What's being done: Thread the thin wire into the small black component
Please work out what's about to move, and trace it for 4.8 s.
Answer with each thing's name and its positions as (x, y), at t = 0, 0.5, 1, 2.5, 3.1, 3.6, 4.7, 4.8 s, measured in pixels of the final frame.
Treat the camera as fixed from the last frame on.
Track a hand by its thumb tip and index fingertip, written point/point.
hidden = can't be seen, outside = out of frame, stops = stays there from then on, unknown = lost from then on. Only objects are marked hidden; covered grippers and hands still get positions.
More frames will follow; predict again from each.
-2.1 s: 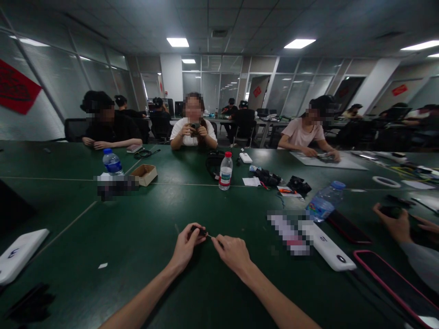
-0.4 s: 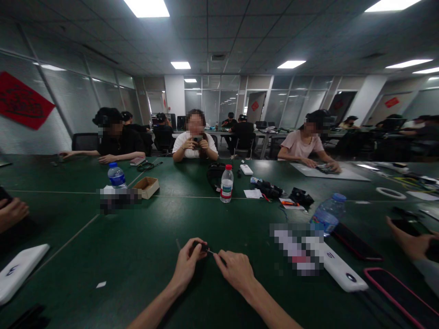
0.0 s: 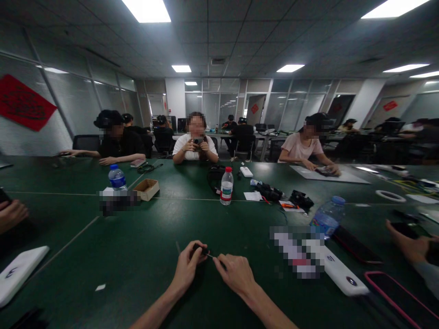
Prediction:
small screwdriver with black handle: (216, 259) (217, 257) (225, 249) (219, 257) (220, 255) (217, 255) (217, 257) (223, 250)
right hand: (216, 258)/(219, 265) (217, 255)/(218, 264) (223, 247)/(222, 256) (219, 254)/(220, 262) (219, 253)/(220, 260) (218, 254)/(220, 262) (216, 257)/(220, 265) (223, 250)/(225, 259)

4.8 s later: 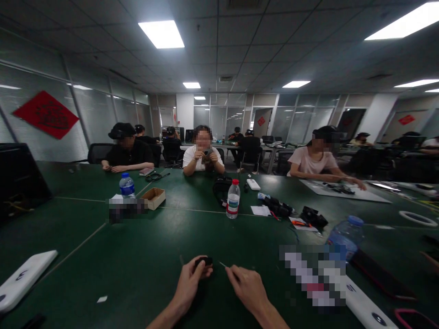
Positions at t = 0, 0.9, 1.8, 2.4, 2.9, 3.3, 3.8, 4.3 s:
small screwdriver with black handle: (228, 270) (221, 275) stops
right hand: (228, 269)/(230, 280) (223, 274)/(225, 282) (221, 278)/(224, 286) (223, 275)/(226, 283) stops

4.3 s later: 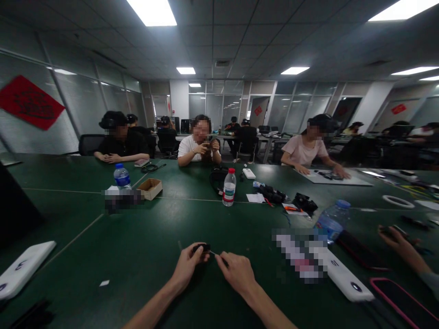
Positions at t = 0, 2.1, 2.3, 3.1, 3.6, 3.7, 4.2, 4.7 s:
small screwdriver with black handle: (217, 255) hidden hidden (218, 258) (224, 249) (224, 248) (217, 256) (216, 256)
left hand: (203, 246)/(207, 244) (213, 255)/(208, 250) (214, 256)/(210, 251) (208, 248)/(210, 246) (213, 253)/(213, 252) (212, 254)/(212, 252) (208, 249)/(211, 246) (207, 249)/(213, 248)

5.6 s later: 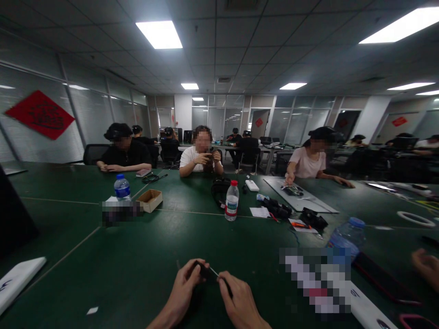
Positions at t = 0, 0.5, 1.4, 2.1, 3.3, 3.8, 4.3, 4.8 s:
small screwdriver with black handle: (219, 277) (217, 279) (216, 280) (204, 306) (217, 283) stops
right hand: (221, 278)/(218, 282) (220, 284)/(215, 281) (218, 284)/(218, 285) (212, 298)/(212, 304) (219, 283)/(220, 291) stops

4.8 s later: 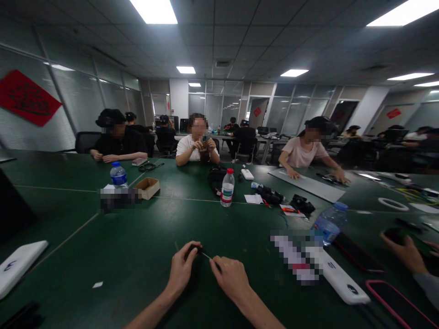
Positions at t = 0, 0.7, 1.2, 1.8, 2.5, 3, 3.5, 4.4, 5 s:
left hand: (197, 248)/(200, 243) (196, 246)/(199, 245) (197, 248)/(200, 244) (199, 248)/(201, 249) (199, 247)/(201, 253) (198, 247)/(201, 249) (201, 251)/(202, 251) stops

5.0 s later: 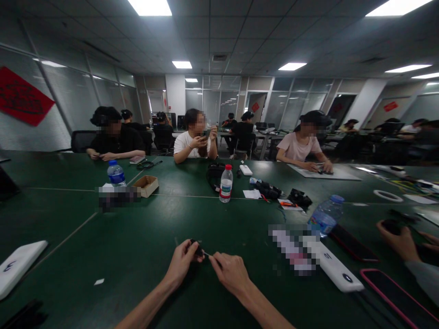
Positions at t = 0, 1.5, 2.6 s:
small black component: (197, 249) (196, 252) (191, 260)
small screwdriver with black handle: (211, 257) (250, 228) (236, 241)
left hand: (198, 241)/(200, 248) (198, 242)/(200, 248) (201, 259)/(198, 264)
right hand: (212, 257)/(214, 262) (244, 229)/(245, 234) (233, 248)/(234, 249)

